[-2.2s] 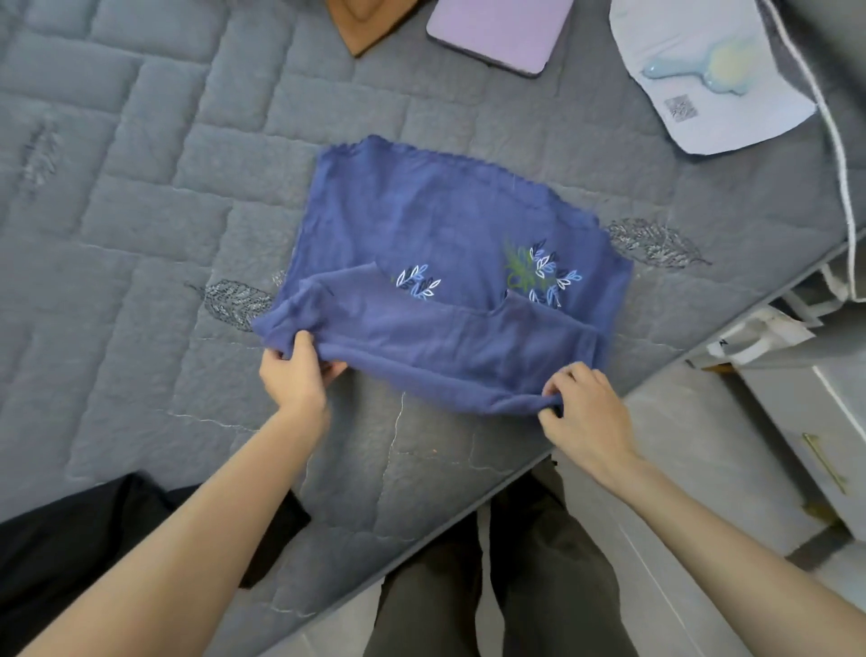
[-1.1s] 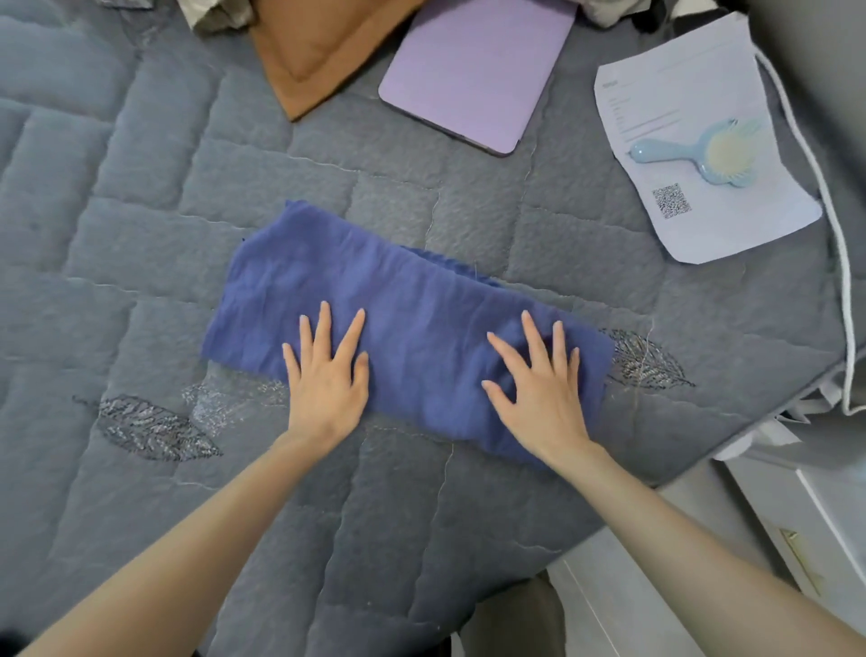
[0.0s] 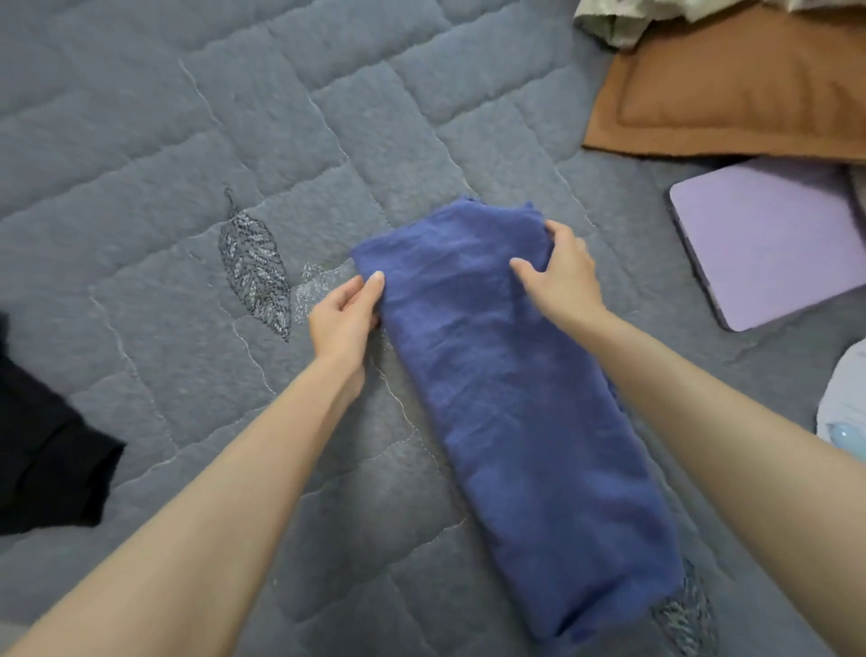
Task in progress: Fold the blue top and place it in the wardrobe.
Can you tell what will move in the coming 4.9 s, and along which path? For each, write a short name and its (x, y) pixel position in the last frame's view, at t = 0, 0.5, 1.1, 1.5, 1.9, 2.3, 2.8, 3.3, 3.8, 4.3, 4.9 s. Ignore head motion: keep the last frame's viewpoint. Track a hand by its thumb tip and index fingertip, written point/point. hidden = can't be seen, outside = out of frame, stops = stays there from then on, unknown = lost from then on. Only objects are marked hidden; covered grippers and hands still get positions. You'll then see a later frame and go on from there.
blue top: (530, 413) (522, 420) (555, 505) (554, 499) (546, 482) (545, 473) (549, 444) (541, 464) (528, 458) outside hidden
left hand: (384, 280)/(385, 279) (387, 266)/(401, 268) (458, 481)/(497, 455) (433, 513)/(467, 484) (443, 402)/(403, 382) (439, 377)/(438, 377) (462, 426)/(464, 427) (476, 472)/(426, 456) (470, 436)/(438, 428) outside unknown
right hand: (514, 258)/(540, 229) (515, 250)/(515, 216) (631, 443)/(608, 410) (622, 480)/(597, 476) (562, 373)/(579, 308) (550, 339)/(543, 331) (623, 376)/(623, 365) (638, 461)/(637, 429) (563, 424)/(587, 396) outside/(460, 604) unknown

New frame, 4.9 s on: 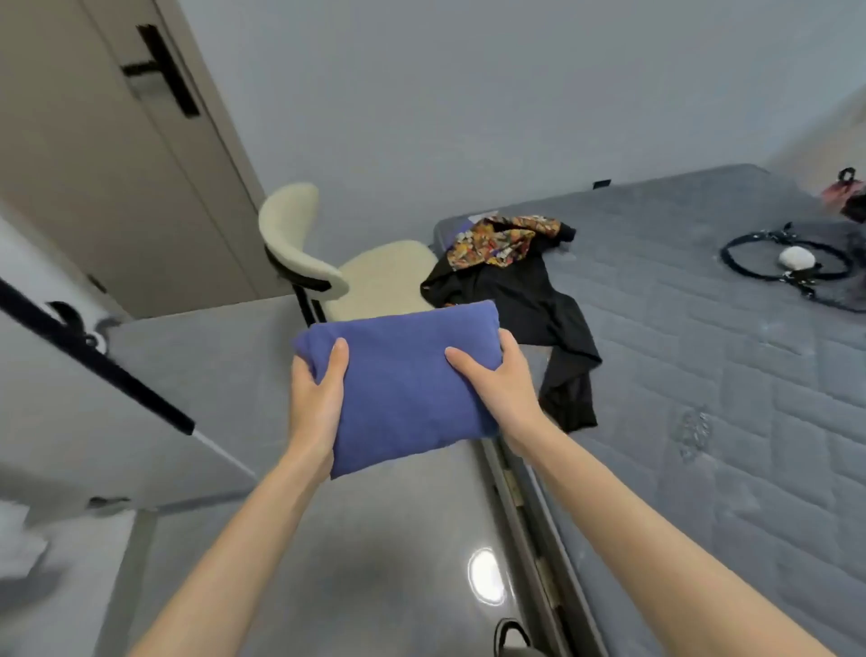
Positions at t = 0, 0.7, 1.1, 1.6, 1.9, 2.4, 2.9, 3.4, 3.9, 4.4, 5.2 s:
blue top: (403, 386) outside hidden hidden hidden hidden hidden hidden hidden hidden hidden
left hand: (340, 338)/(337, 339) outside unknown
right hand: (445, 348)/(467, 334) outside outside unknown

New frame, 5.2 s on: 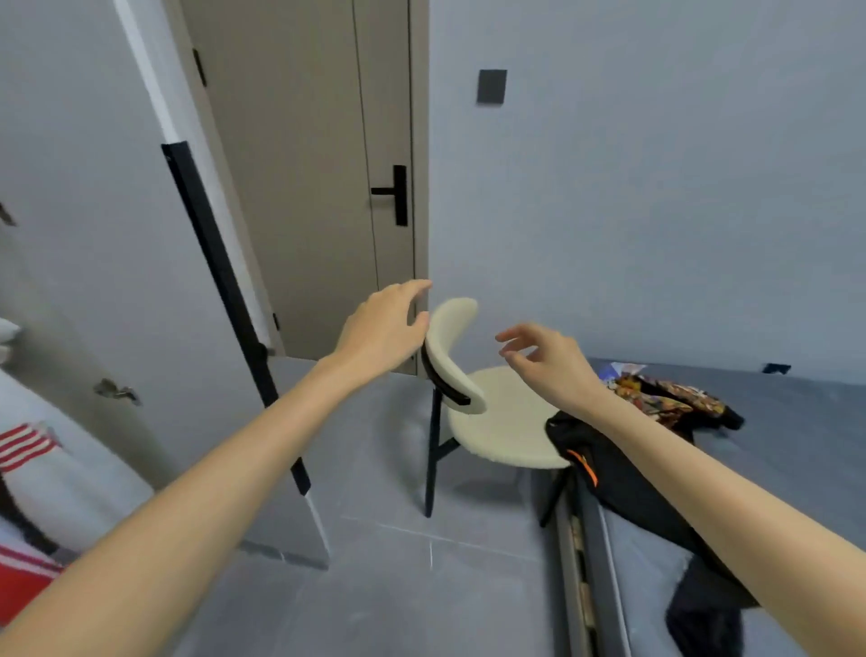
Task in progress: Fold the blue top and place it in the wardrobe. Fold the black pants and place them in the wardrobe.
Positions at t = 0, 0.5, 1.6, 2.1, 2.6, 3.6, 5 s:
black garment with colorful bear print: (643, 467) (643, 467) (643, 467) (643, 466) (707, 508) (690, 546) (610, 451)
left hand: (425, 309)/(430, 275) (586, 381)/(594, 357) (649, 486)/(658, 470) (660, 529)/(686, 518) (738, 587)/(773, 588) (680, 486)/(685, 466) (516, 407)/(504, 399)
right hand: (508, 349)/(496, 339) (691, 434)/(676, 421) (726, 547)/(752, 546) (715, 583)/(742, 564) outside (721, 504)/(726, 499) (524, 370)/(517, 368)

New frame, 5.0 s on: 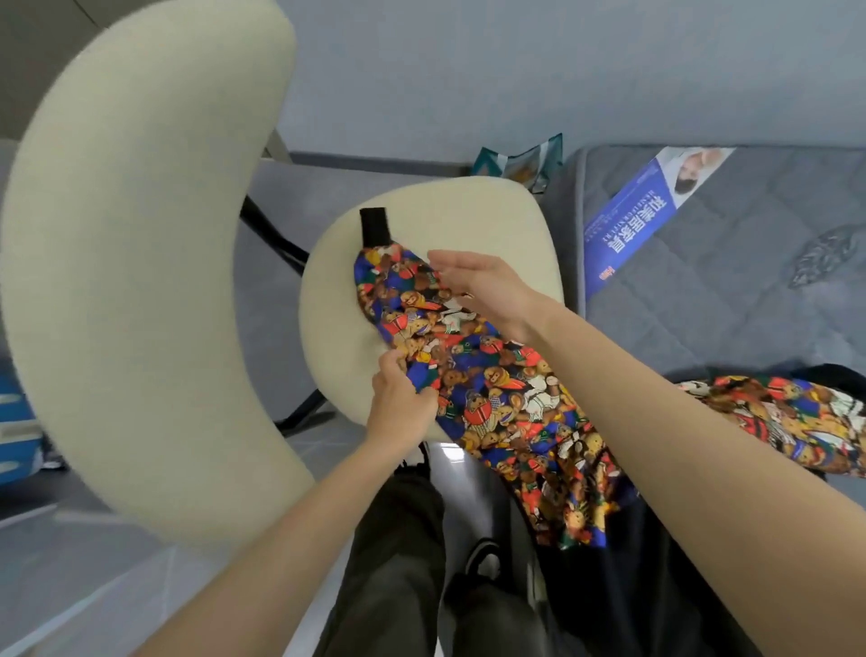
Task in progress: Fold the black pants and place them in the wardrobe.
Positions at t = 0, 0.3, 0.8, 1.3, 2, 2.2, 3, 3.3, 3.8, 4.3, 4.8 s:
black garment with colorful bear print: (649, 542) (701, 538) (763, 569) (758, 558) (793, 511) (780, 500) (747, 466) (747, 466) (721, 432) (714, 430) (795, 516)
left hand: (426, 385)/(400, 346) (505, 370)/(490, 330) (793, 412)/(780, 368) (849, 405)/outside (796, 283)/(777, 274) (821, 295)/(802, 293) (723, 339)/(748, 320) (601, 334)/(615, 310) (390, 314)/(334, 306) (341, 201)/(355, 222) (666, 392)/(665, 361)
right hand: (448, 276)/(429, 258) (600, 329)/(582, 310) outside (789, 446)/(795, 455) outside outside (816, 428)/(844, 410) (755, 427)/(749, 413) (494, 335)/(503, 307) (467, 300)/(460, 273) (782, 390)/(720, 374)

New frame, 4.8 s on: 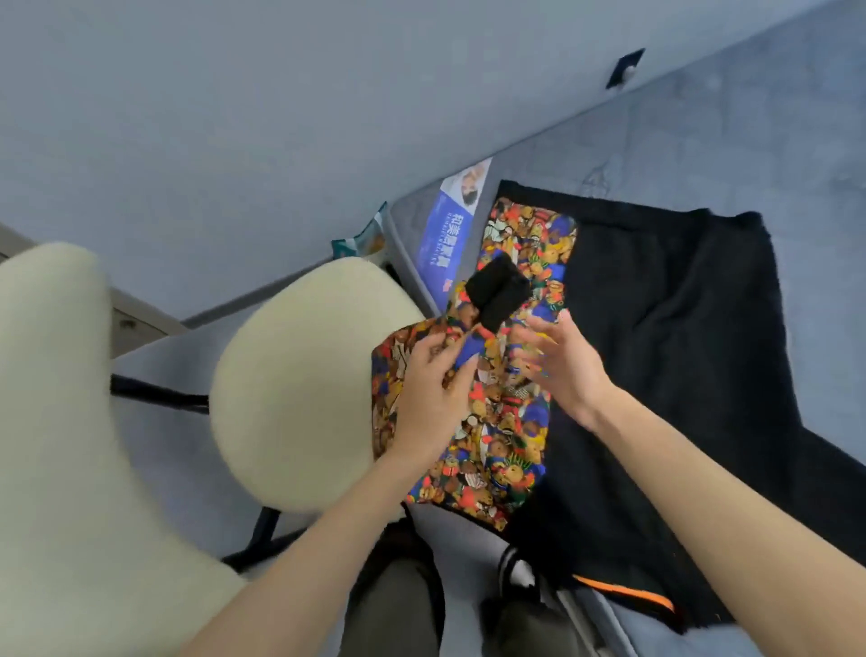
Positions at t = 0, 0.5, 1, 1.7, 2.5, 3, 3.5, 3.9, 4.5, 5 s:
black garment with colorful bear print: (636, 393) (631, 391) (601, 369) (604, 360) (607, 359) (634, 360) (669, 373) (636, 386) (616, 383) (609, 386)
left hand: (471, 356)/(468, 334) (745, 568)/(744, 521) (797, 551)/(810, 523) (794, 541)/(789, 501) (792, 534)/(774, 497) (810, 535)/(787, 502) (806, 425)/(798, 410) (626, 406)/(608, 427) (469, 404)/(467, 400) (544, 577)/(582, 499)
right hand: (557, 311)/(520, 321) (812, 509)/(812, 478) outside outside outside outside outside (653, 476)/(669, 476) (659, 513)/(647, 471) (702, 610)/(667, 522)

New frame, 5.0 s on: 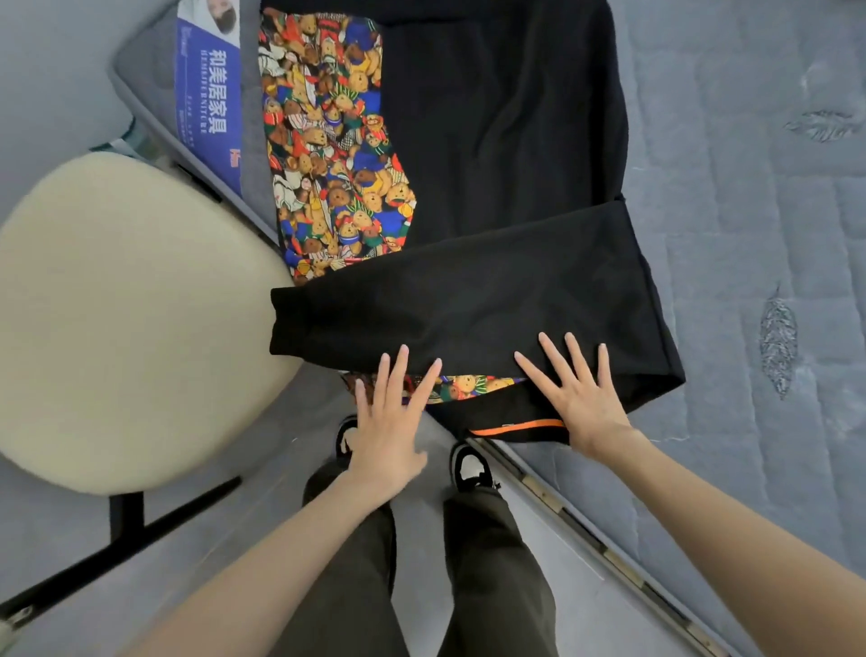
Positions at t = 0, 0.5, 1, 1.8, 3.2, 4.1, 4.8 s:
black garment with colorful bear print: (467, 224) (467, 224) (470, 230) (473, 252) (470, 232) (462, 235) (467, 242)
left hand: (425, 446)/(433, 356) (478, 435)/(461, 364) (447, 415)/(467, 355) (419, 346)/(430, 343) (280, 253)/(284, 269) (361, 349)/(412, 294) (389, 150)/(421, 79)
right hand: (576, 413)/(527, 346) (579, 404)/(540, 364) (616, 395)/(554, 365) (632, 318)/(581, 313) (556, 353)/(511, 285) (581, 344)/(529, 302) (599, 191)/(590, 128)

